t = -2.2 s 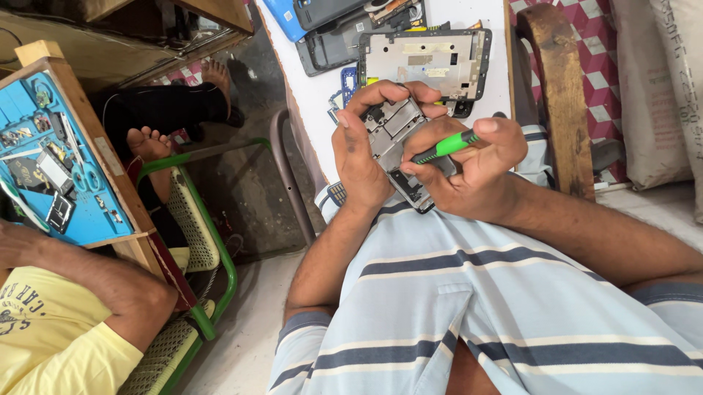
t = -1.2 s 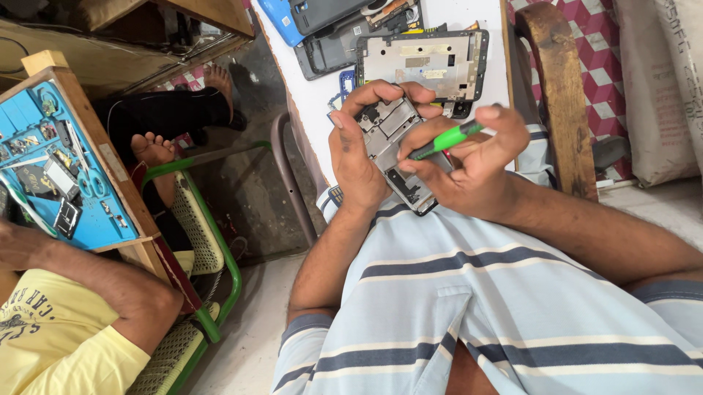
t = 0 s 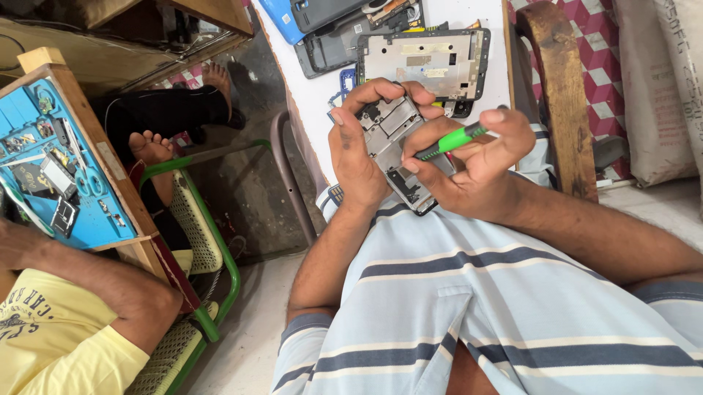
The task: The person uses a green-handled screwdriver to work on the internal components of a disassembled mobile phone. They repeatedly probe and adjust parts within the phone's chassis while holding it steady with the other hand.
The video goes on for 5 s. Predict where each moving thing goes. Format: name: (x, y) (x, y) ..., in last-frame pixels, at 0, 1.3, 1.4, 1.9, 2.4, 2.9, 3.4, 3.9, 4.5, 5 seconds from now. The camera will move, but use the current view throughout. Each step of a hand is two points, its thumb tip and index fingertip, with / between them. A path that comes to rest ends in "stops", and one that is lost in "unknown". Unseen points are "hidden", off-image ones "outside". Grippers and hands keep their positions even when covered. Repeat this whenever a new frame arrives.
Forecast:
silver phone chassis: (399, 151) (398, 151) (399, 154) (379, 167) (416, 198) (365, 197) (274, 179) (331, 172) (367, 139) (378, 139)
green-handled screwdriver: (450, 142) (455, 139) (465, 136) (504, 115) (522, 173) (562, 113) outside (639, 5) (622, 2) (623, 2)
left hand: (332, 115)/(397, 100) (334, 114)/(397, 102) (331, 114)/(397, 104) (339, 131)/(373, 116) (439, 214)/(444, 196) (385, 210)/(381, 203) (278, 171)/(273, 162) (262, 139)/(294, 121) (312, 110)/(327, 92) (325, 107)/(347, 91)
right hand: (410, 162)/(463, 123) (415, 161)/(468, 117) (420, 159)/(490, 108) (459, 142)/(553, 69) (481, 183)/(567, 138) (514, 124)/(625, 72) (633, 23)/outside (602, 9)/outside (582, 15)/outside (582, 15)/outside

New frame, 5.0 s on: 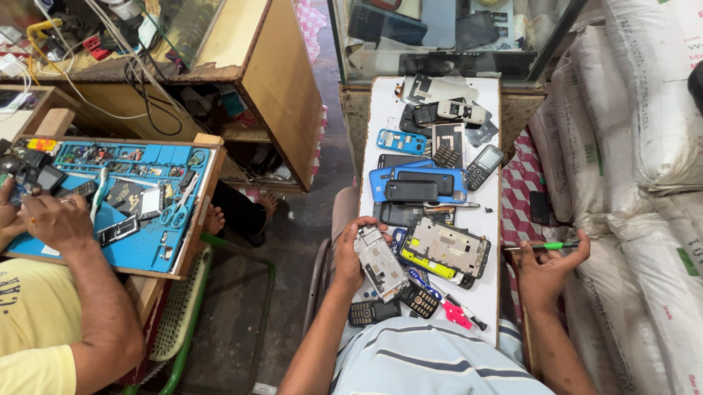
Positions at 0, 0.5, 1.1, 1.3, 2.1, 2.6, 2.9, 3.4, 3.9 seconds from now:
green-handled screwdriver: (546, 246) (550, 247) (556, 252) (548, 250) (532, 243) (531, 235) (528, 238) (524, 239) (516, 259)
right hand: (524, 243)/(576, 230) (526, 244)/(581, 234) (547, 245)/(591, 235) (541, 245)/(539, 233) (510, 247)/(514, 229) stops

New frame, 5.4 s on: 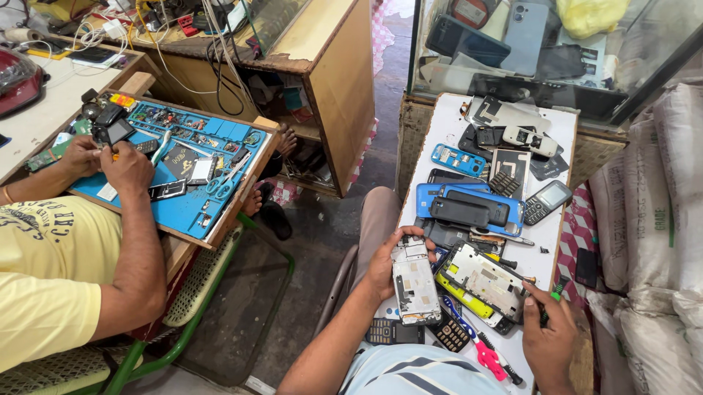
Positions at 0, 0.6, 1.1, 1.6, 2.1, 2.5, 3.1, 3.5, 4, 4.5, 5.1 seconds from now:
silver phone chassis: (415, 280) (415, 280) (416, 278) (415, 281) (422, 297) (438, 301) (441, 289) (458, 307) (478, 315) (453, 307) (452, 306)
green-handled screwdriver: (552, 298) (553, 297) (553, 296) (562, 300) (553, 300) (533, 308) (544, 303) (562, 309) (540, 316) (479, 305) (459, 308)
left hand: (399, 230)/(420, 234) (399, 228)/(420, 233) (399, 228)/(420, 233) (400, 231)/(420, 235) (401, 251)/(422, 248) (418, 254)/(440, 255) (414, 242)/(438, 244) (445, 266)/(485, 259) (473, 298)/(464, 313) (450, 298)/(431, 306) (445, 301)/(420, 301)
right hand: (529, 299)/(529, 285) (529, 299)/(527, 286) (530, 298)/(528, 285) (536, 300)/(534, 287) (524, 304)/(530, 285) (490, 322)/(508, 291) (502, 311)/(517, 286) (532, 316)/(585, 285) (512, 325)/(579, 300) (472, 322)/(473, 290) (473, 325)/(472, 298)

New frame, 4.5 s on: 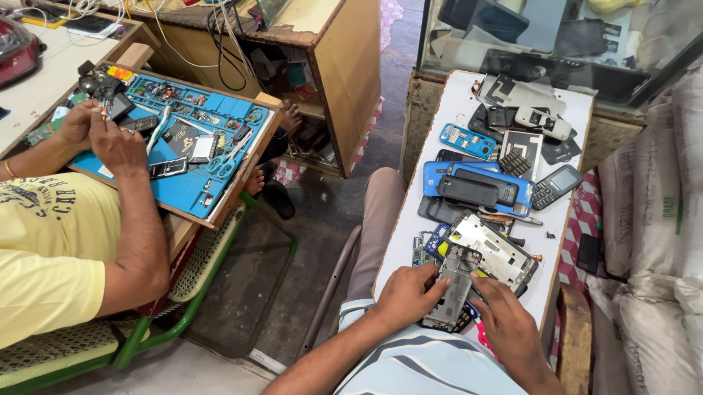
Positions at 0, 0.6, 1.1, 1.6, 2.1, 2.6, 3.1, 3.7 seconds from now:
green-handled screwdriver: (479, 287) (458, 290) (457, 305) (464, 299) (461, 302) (472, 294) (467, 294) (459, 283)
left hand: (450, 280)/(431, 287) (445, 283)/(419, 282) outside outside outside outside outside/(529, 390) (430, 391)/(496, 376)
right hand: (471, 304)/(474, 272) (472, 307)/(472, 280) (475, 319)/(471, 292) (477, 314)/(479, 295) (473, 319)/(479, 293) (480, 311)/(489, 297) (476, 312)/(484, 296) (468, 303)/(474, 280)

